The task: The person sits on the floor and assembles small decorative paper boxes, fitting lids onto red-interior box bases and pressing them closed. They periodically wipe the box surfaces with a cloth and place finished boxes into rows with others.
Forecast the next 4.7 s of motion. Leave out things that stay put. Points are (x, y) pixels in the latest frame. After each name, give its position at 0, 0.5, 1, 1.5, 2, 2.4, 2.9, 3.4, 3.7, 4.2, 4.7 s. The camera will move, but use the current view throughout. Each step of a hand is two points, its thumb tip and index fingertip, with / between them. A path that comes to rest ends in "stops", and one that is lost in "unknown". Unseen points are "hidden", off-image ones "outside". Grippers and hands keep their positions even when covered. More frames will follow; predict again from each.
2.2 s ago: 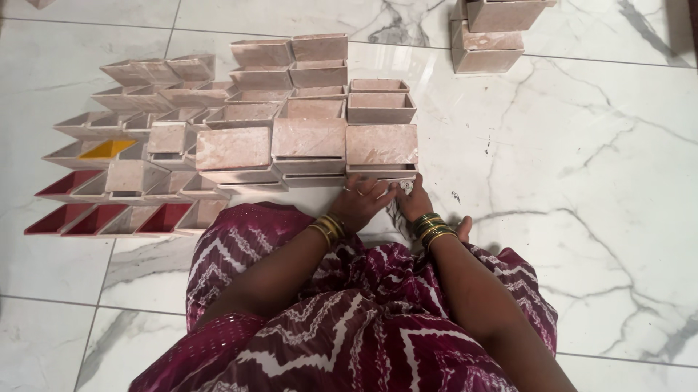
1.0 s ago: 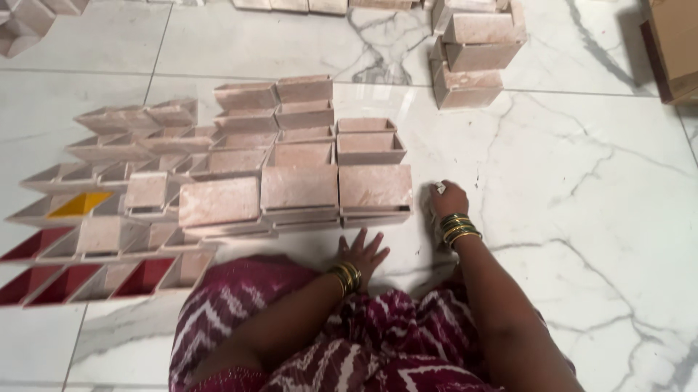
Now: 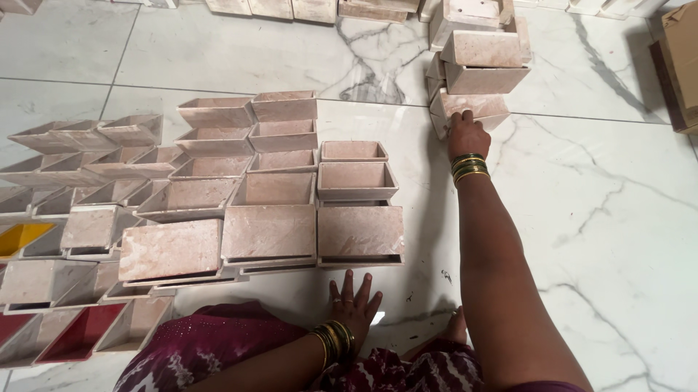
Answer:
off-white wiping cloth: hidden hidden (461, 156) (486, 257) (493, 265) (499, 271) (506, 280) hidden hidden hidden hidden
pinkish marbled triangular box: (478, 115) (478, 126) (488, 142) (502, 243) (490, 293) stops
pinkish marbled triangular box: (486, 78) (486, 78) (486, 78) (486, 78) (486, 130) (484, 154) (474, 243) (478, 255) stops
pinkish marbled triangular box: (483, 49) (483, 49) (483, 49) (483, 49) (483, 49) (483, 49) (483, 49) (484, 97) (493, 129) (487, 209) (487, 209)
pinkish marbled triangular box: (467, 102) (467, 102) (467, 102) (467, 102) (467, 102) (467, 102) (467, 102) (467, 102) (467, 102) (467, 102) (466, 152)
left hand: (345, 363)/(379, 292) (351, 354)/(381, 290) (352, 352)/(381, 291) (349, 347)/(381, 289) (350, 348)/(380, 290) (365, 351)/(382, 290) (367, 346)/(382, 287) (368, 354)/(382, 292) (372, 351)/(384, 290) stops
right hand: (447, 126)/(456, 120) (457, 127)/(461, 126) (463, 151)/(468, 147) (484, 254)/(487, 246) (483, 161)/(497, 129) (478, 175)/(479, 177) (485, 261)/(487, 245) (484, 130)/(488, 80) (480, 151)/(481, 127) (470, 158)/(468, 131) (449, 154)/(445, 137)

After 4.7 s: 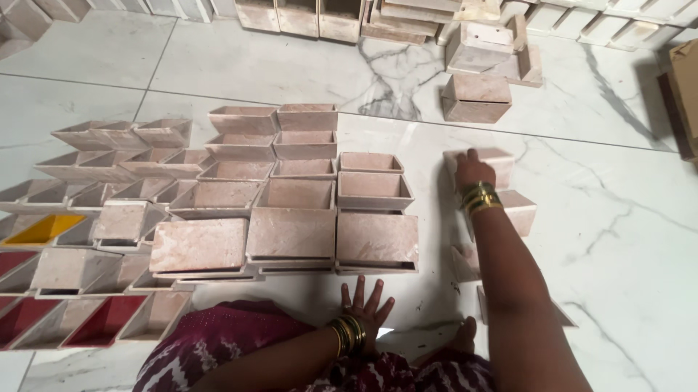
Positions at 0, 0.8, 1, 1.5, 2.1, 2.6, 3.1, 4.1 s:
off-white wiping cloth: hidden (509, 334) (518, 316) (521, 318) (530, 310) (509, 295) (507, 298) (382, 314)
pinkish marbled triangular box: (513, 307) (547, 348) (541, 346) (554, 344) (521, 318) (505, 315) (541, 321) (379, 302)
pinkish marbled triangular box: (481, 168) (472, 201) stops
left hand: (379, 359)/(392, 298) (359, 312)/(391, 282) (373, 320)/(381, 286) (363, 324)/(381, 317) (231, 326)/(204, 284) (293, 309)/(277, 271) (330, 337)/(340, 324) (358, 272)/(384, 268)
right hand: (460, 170)/(457, 155) (503, 314)/(556, 290) (514, 292)/(542, 263) (511, 335)/(515, 293) (532, 304)/(534, 291) (503, 276)/(508, 264) (509, 297)/(510, 281) (385, 321)/(366, 290)

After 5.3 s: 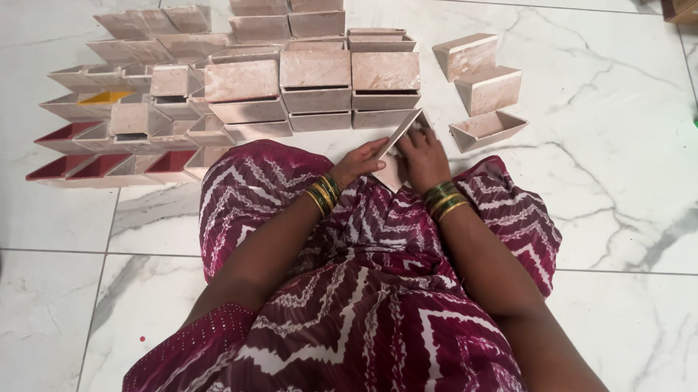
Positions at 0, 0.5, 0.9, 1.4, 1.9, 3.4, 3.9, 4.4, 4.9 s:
off-white wiping cloth: (406, 142) (423, 136) (391, 150) (414, 131) (420, 133) (404, 149) (416, 142) (383, 170) (412, 139)
pinkish marbled triangular box: (397, 150) (393, 138) (401, 135) (395, 148) (394, 138) (399, 150) (401, 146) (405, 132) (398, 140)
left hand: (385, 162)/(390, 137) (376, 154)/(378, 126) (378, 161)/(380, 126) (380, 156)/(387, 130) (371, 148)/(379, 134) (385, 168)/(390, 138) (383, 160)/(388, 135) (382, 166)/(387, 134) (378, 159)/(381, 128)
right hand: (398, 156)/(398, 136) (425, 149)/(430, 126) (394, 176)/(376, 162) (416, 151)/(411, 127) (419, 145)/(423, 124) (412, 158)/(410, 127) (414, 164)/(426, 132) (392, 183)/(379, 170) (424, 157)/(419, 133)

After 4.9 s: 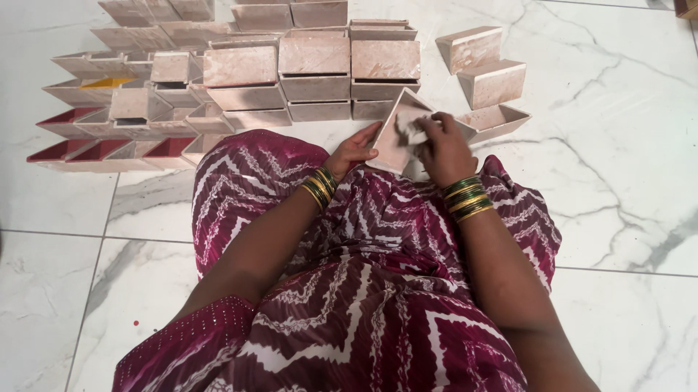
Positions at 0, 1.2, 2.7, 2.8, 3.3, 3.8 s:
off-white wiping cloth: (412, 131) (403, 151) (423, 172) (424, 175) (432, 155) (413, 104)
pinkish marbled triangular box: (398, 133) (401, 147) (394, 149) (394, 146) (397, 137) (390, 131)
left hand: (377, 151)/(382, 120) (382, 162)/(394, 133) (357, 128)/(389, 147) (353, 122)/(376, 131) (389, 155)/(376, 137) (383, 149)/(375, 135)
right hand: (424, 149)/(419, 125) (411, 157)/(407, 135) (436, 119)/(438, 123) (435, 120)/(440, 126) (453, 113)/(455, 113) (412, 156)/(419, 107)

